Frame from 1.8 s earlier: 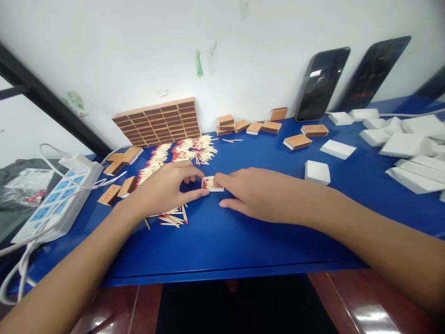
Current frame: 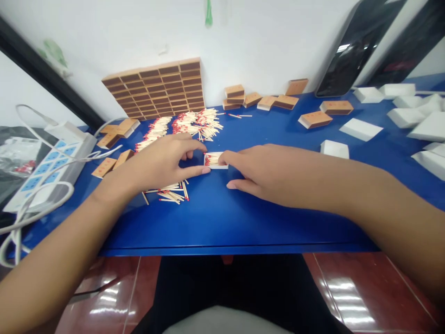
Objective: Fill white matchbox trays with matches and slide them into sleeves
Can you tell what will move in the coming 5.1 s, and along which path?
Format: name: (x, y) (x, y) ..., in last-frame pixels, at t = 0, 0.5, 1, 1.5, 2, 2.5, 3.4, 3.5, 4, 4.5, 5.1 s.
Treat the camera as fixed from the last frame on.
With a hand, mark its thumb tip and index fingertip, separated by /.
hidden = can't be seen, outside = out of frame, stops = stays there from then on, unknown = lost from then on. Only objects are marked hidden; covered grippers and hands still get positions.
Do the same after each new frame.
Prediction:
left hand: (209, 171)/(207, 157) (209, 170)/(206, 154) (209, 170)/(207, 156) (209, 170)/(207, 156) (209, 169)/(207, 156) (209, 170)/(207, 156) (206, 171)/(204, 149) (206, 172)/(204, 149) (206, 170)/(204, 147) (208, 168)/(205, 148) (211, 167)/(208, 153)
right hand: (230, 184)/(226, 171) (229, 185)/(223, 170) (228, 179)/(227, 170) (226, 179)/(225, 169) (227, 179)/(225, 169) (228, 181)/(224, 169) (235, 196)/(223, 180) (235, 199)/(222, 180) (239, 202)/(229, 187) (229, 190)/(218, 171) (226, 181)/(217, 171)

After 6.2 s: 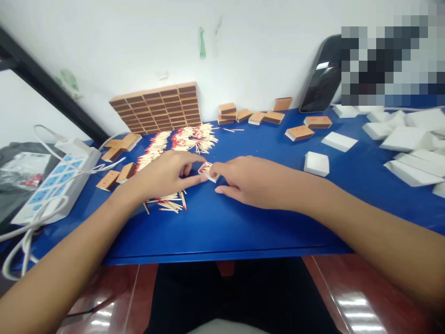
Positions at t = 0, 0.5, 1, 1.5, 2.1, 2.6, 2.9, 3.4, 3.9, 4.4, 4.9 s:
white matchbox tray filled with matches: (209, 172) (210, 172) (211, 172) (209, 187) (204, 189) (211, 188) (216, 186) (212, 175) (210, 176) (208, 170) (207, 165)
left hand: (207, 178)/(207, 164) (208, 178)/(207, 164) (206, 178)/(206, 163) (207, 175)/(208, 159) (201, 177)/(208, 165) (203, 182)/(211, 175) (201, 187)/(201, 180) (209, 184)/(206, 175) (206, 184)/(203, 177) (205, 180)/(201, 172) (204, 176)/(201, 164)
right hand: (219, 189)/(217, 181) (218, 190)/(214, 180) (220, 197)/(214, 186) (225, 217)/(213, 207) (207, 203)/(208, 198) (211, 207)/(208, 186) (217, 198)/(208, 185) (227, 178)/(213, 172) (229, 167)/(220, 168) (221, 174)/(217, 178) (226, 156)/(221, 160)

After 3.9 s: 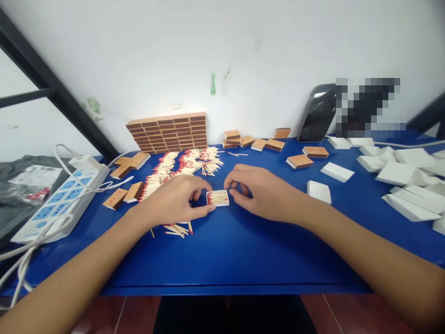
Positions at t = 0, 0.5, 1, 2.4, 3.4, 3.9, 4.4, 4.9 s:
white matchbox tray filled with matches: (218, 199) (215, 192) (215, 188) (218, 190) (218, 192) (215, 188) (216, 189) (220, 192)
single red-tipped match: hidden hidden hidden (221, 188) (225, 185) (227, 172) (228, 174) (219, 186)
left hand: (213, 207)/(210, 199) (212, 203)/(208, 194) (212, 199)/(209, 187) (217, 201)/(213, 190) (217, 201)/(212, 192) (214, 199)/(209, 190) (214, 198)/(210, 189) (218, 204)/(214, 193)
right hand: (236, 191)/(228, 191) (229, 197)/(225, 201) (234, 181)/(229, 184) (231, 194)/(226, 199) (233, 181)/(234, 186) (234, 173)/(233, 167) (234, 172)/(235, 172) (228, 188)/(225, 191)

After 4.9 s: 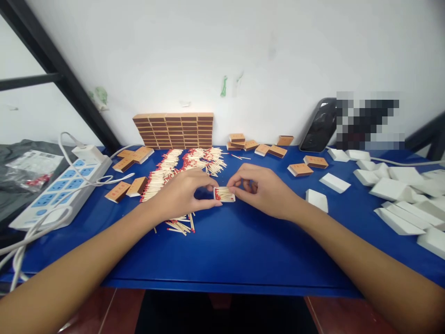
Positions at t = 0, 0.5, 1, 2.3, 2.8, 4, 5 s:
white matchbox tray filled with matches: (225, 194) (225, 197) (222, 193) (217, 188) (217, 189) (241, 162) (243, 164)
left hand: (221, 205)/(218, 194) (221, 205)/(218, 196) (218, 201)/(216, 193) (215, 199)/(210, 190) (215, 197)/(211, 187) (194, 161)/(187, 168) (185, 156)/(179, 164)
right hand: (232, 191)/(230, 193) (233, 190)/(235, 196) (232, 191)/(232, 195) (236, 181)/(235, 188) (232, 189)/(229, 180) (248, 169)/(254, 165) (247, 172)/(254, 169)

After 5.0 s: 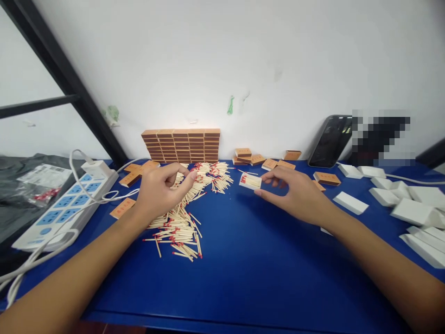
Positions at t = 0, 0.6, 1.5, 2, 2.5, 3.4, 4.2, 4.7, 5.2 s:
white matchbox tray filled with matches: (250, 182) (250, 181) (283, 160) (284, 161) (276, 164) (265, 167) (263, 169) (234, 183) (235, 190)
orange matchbox sleeve: (147, 169) (147, 169) (147, 169) (147, 169) (147, 169) hidden (149, 172) (208, 185) (210, 188)
left hand: (192, 176)/(186, 184) (187, 176)/(185, 171) (152, 157)/(155, 152) (132, 160)/(141, 152) (144, 169)/(144, 164) unknown
right hand: (255, 191)/(262, 187) (256, 188)/(260, 182) (285, 167)/(288, 165) (287, 165)/(292, 165) (280, 171)/(284, 168) (270, 176)/(276, 171) (268, 178)/(274, 173) (242, 196)/(249, 189) (245, 200)/(247, 191)

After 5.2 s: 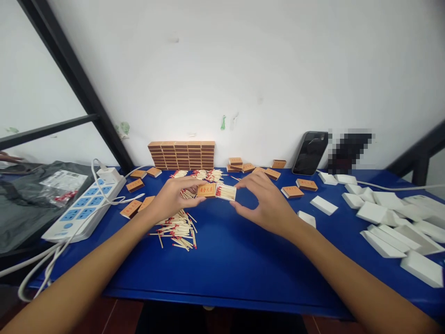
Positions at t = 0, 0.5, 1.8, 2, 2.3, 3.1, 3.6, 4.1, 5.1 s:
white matchbox tray filled with matches: (226, 192) (228, 196) (220, 190) (219, 197) (222, 202) (221, 205) (220, 207) (220, 215) (238, 217)
orange matchbox sleeve: (207, 190) (210, 192) (217, 191) (216, 196) (219, 201) (218, 204) (217, 206) (217, 214) (222, 217)
left hand: (204, 198)/(208, 185) (208, 200)/(211, 185) (215, 206)/(217, 184) (211, 205)/(217, 185) (214, 210)/(221, 195) (216, 214)/(222, 198) (214, 214)/(227, 201) (220, 222)/(228, 208) (228, 231)/(230, 210)
right hand: (234, 201)/(236, 193) (235, 205)/(237, 196) (228, 199)/(226, 187) (228, 198)/(226, 193) (226, 204)/(226, 209) (229, 208)/(225, 212) (227, 210)/(224, 215) (227, 216)/(221, 217) (232, 195)/(224, 211)

